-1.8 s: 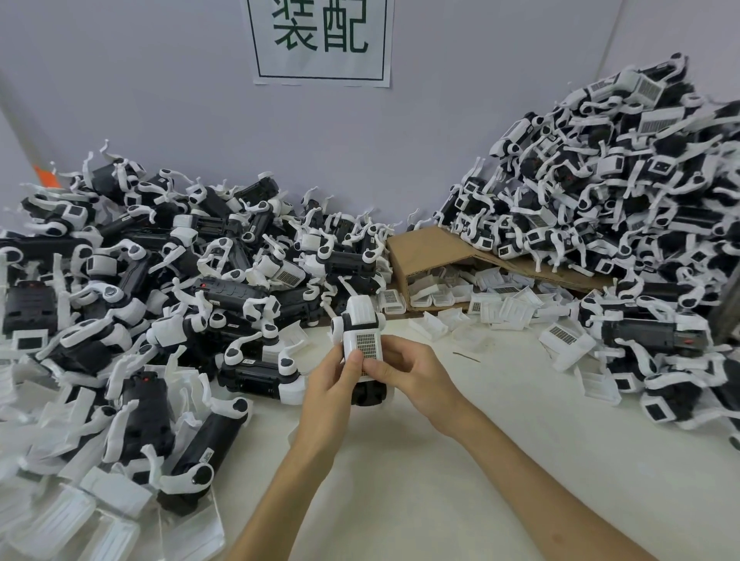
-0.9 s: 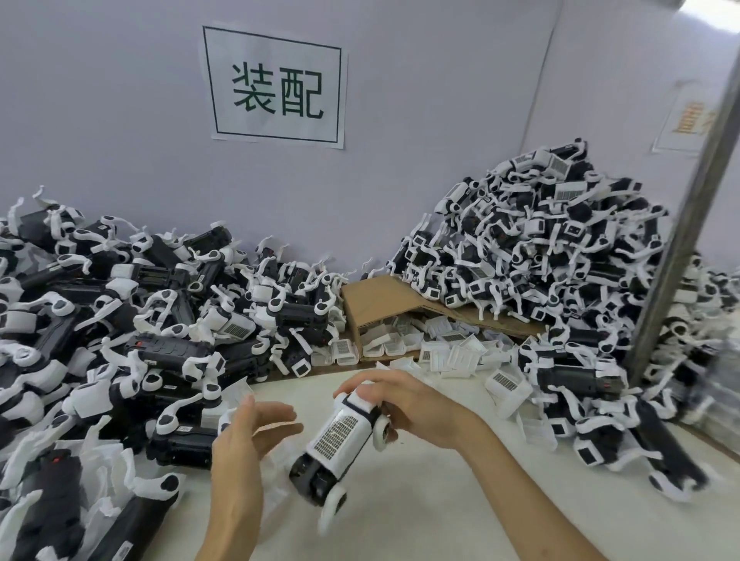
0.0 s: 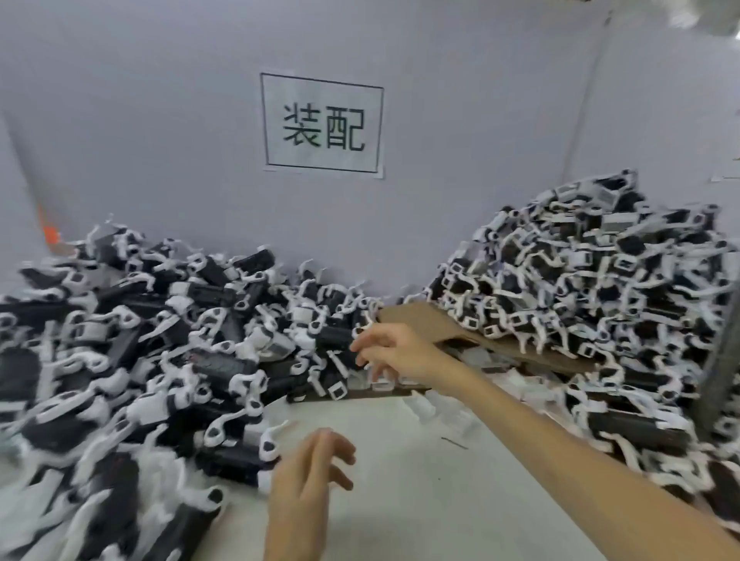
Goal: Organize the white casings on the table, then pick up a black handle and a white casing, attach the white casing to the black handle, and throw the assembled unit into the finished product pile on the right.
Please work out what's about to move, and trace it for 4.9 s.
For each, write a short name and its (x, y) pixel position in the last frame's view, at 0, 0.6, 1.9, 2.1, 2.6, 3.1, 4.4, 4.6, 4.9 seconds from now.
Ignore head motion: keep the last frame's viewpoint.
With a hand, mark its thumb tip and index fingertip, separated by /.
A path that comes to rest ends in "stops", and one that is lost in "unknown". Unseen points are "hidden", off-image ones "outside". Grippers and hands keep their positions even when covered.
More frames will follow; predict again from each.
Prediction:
black handle with white legs: hidden hidden hidden hidden hidden hidden outside outside (20, 550)
left hand: (329, 427)/(352, 458) outside (250, 522)/(212, 479) (285, 522)/(262, 467) outside outside outside outside (9, 445)/outside
right hand: (362, 349)/(352, 350) outside outside outside/(269, 520) outside/(36, 535) outside outside outside outside

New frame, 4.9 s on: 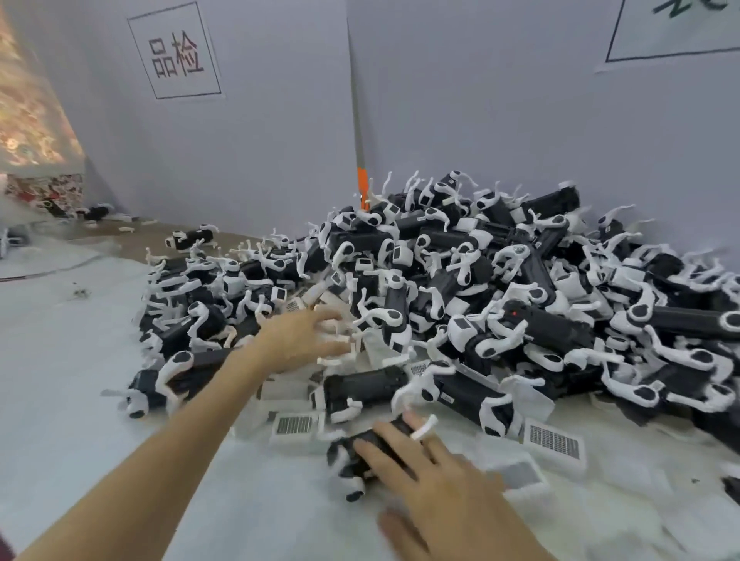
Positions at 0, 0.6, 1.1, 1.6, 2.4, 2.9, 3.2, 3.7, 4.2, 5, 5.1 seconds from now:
black handle with white legs: (376, 449) (628, 517) outside (727, 560) (727, 560) outside outside outside (702, 460) (713, 458) (724, 469)
white casing with grid panel: hidden hidden (455, 406) (438, 430) stops
left hand: (350, 343)/(341, 314) (470, 435)/(457, 400) (547, 442)/(515, 386) outside/(517, 501) (717, 508)/(703, 442) outside outside outside outside/(736, 474) (737, 468)/(734, 456) outside
right hand: (384, 536)/(359, 472) outside/(647, 536) outside outside outside outside outside outside outside outside outside

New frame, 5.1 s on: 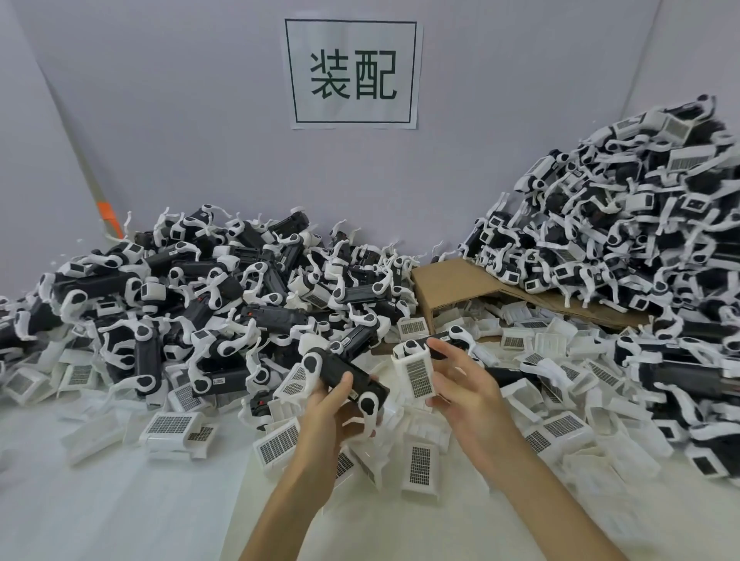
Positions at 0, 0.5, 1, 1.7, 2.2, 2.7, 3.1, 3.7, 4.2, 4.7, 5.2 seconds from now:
black handle with white legs: (343, 374) (375, 375) (350, 371) (355, 373) (398, 398) (390, 390) (385, 402) (378, 400) (379, 403) (386, 406) (387, 395)
white casing with grid panel: (421, 467) (421, 467) (422, 461) (423, 417) (411, 387) (401, 385) (393, 402) (382, 406) (381, 409) (390, 410) (387, 393)
white casing with grid panel: (416, 375) outside stops
left hand: (357, 373)/(362, 366) (394, 386)/(391, 379) (363, 371)/(367, 371) (365, 373)/(374, 375) (398, 390)/(408, 394) (382, 378)/(405, 389) (404, 396)/(412, 389) (393, 387)/(405, 396) (389, 387)/(406, 386) (404, 390)/(421, 402) (420, 407)/(414, 390)
right hand: (424, 376)/(424, 342) (432, 379)/(414, 376) (397, 478)/(388, 423) (407, 431)/(400, 387) (411, 389)/(417, 384) (409, 382)/(401, 366) (397, 396)/(377, 398) (386, 403)/(370, 394) (381, 408)/(370, 392) (369, 427)/(373, 401) (398, 387)/(388, 415)

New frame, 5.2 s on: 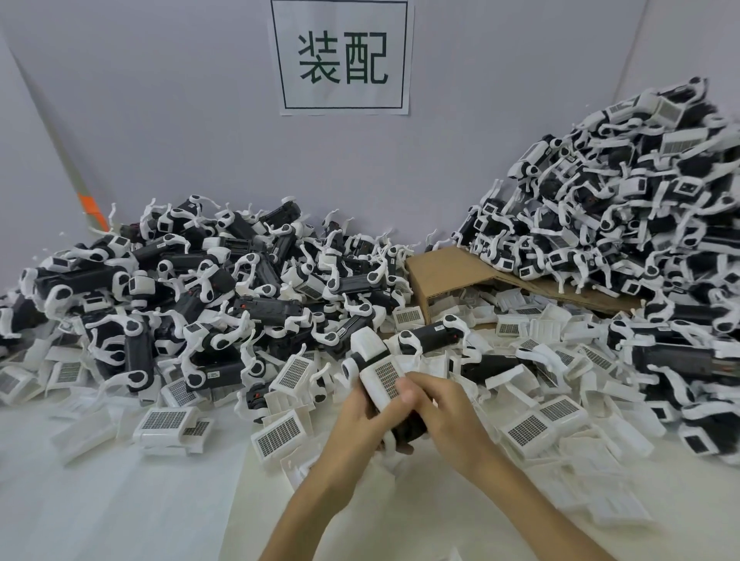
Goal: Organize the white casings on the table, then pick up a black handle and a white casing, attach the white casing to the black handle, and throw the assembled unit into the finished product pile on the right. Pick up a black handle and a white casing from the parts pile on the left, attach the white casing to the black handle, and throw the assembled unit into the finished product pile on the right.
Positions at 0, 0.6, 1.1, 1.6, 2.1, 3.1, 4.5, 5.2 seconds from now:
black handle with white legs: (385, 384) (400, 393) (480, 248) hidden hidden hidden hidden hidden
white casing with grid panel: (387, 382) (395, 405) (494, 243) hidden hidden hidden hidden hidden
white casing with grid panel: outside outside outside outside outside outside outside (423, 353)
black handle with white legs: (494, 368) (494, 368) (494, 368) (494, 368) (494, 368) (483, 352) (342, 369) (382, 379)
left hand: (419, 395)/(413, 379) (421, 421)/(414, 384) unknown
right hand: (397, 376)/(387, 404) (415, 394)/(412, 359) (523, 219)/(500, 223) (478, 270)/(470, 254) (433, 390)/(422, 380) (456, 362)/(480, 357) outside (433, 363)/(433, 333)

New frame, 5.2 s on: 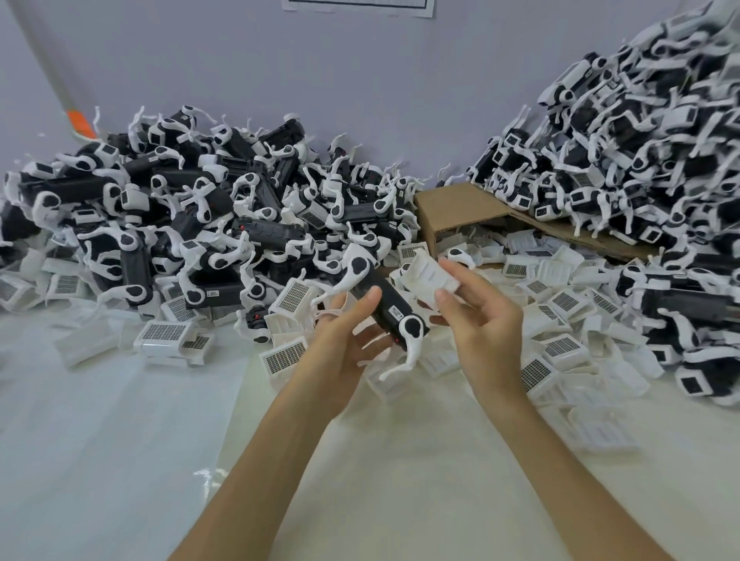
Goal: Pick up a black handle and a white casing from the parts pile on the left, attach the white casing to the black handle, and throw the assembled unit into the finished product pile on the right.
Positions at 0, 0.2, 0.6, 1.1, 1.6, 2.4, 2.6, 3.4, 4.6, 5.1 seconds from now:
white casing with grid panel: (430, 279) (396, 285) (412, 280) (396, 286) (388, 284) (363, 301) (388, 309) (387, 331) hidden hidden
black handle with white legs: (385, 303) (381, 301) (387, 298) (384, 298) (378, 292) (359, 298) (382, 303) (393, 321) hidden hidden
left hand: (385, 294)/(387, 285) (380, 291)/(382, 278) (381, 294)/(387, 281) (380, 295)/(395, 286) (376, 293)/(385, 295) (361, 278)/(385, 279) (391, 293)/(400, 285) (419, 324)/(416, 315) (351, 286)/(370, 316) (371, 321)/(379, 333)
right hand: (439, 290)/(442, 258) (416, 310)/(403, 275) (422, 297)/(418, 268) (415, 309)/(398, 275) (413, 308)/(393, 273) (391, 319)/(392, 280) (391, 318)/(392, 289) (422, 305)/(417, 258) (474, 226)/(472, 212) (401, 308)/(414, 287)

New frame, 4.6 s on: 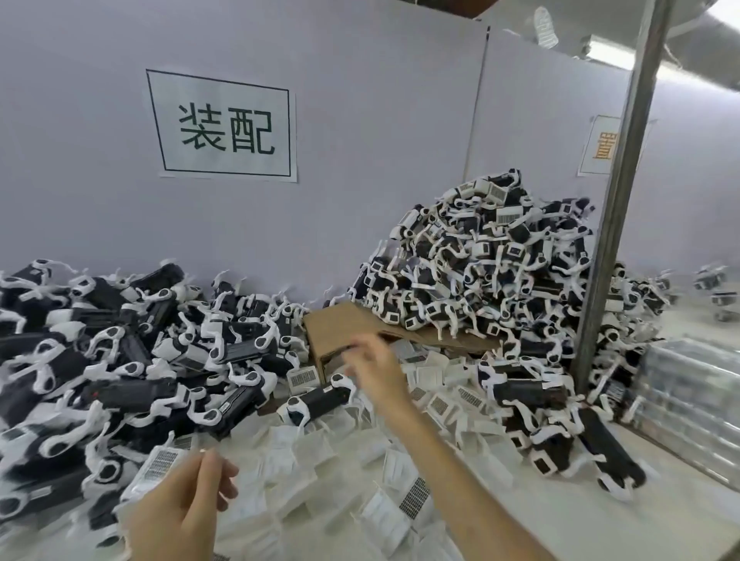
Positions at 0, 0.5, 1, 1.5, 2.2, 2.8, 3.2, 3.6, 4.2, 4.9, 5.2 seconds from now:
black handle with white legs: (318, 403) (318, 403) (318, 403) (318, 403) (298, 394) (212, 436) (148, 442) (263, 457) (265, 464) (235, 449) (238, 453)
white casing with grid panel: hidden hidden hidden (367, 427) (354, 417) (267, 551) (304, 441) (304, 433) (279, 464) (256, 444) (265, 433)
left hand: (220, 450)/(242, 480) (250, 480)/(259, 493) (255, 482)/(267, 478) (257, 484)/(271, 488) (267, 456)/(289, 468) (185, 435)/(257, 433) (123, 442)/(165, 423) (250, 446)/(261, 432) (270, 459)/(264, 436) (227, 442)/(221, 439) (233, 443)/(226, 439)
right hand: (343, 357)/(342, 343) (284, 455)/(299, 424) (346, 384)/(340, 380) (341, 411)/(355, 378) (343, 389)/(324, 378) (229, 540)/(199, 548) (296, 405)/(248, 428) (305, 390)/(253, 407) (277, 424)/(258, 423) (258, 446)/(256, 428) (267, 434)/(268, 415)

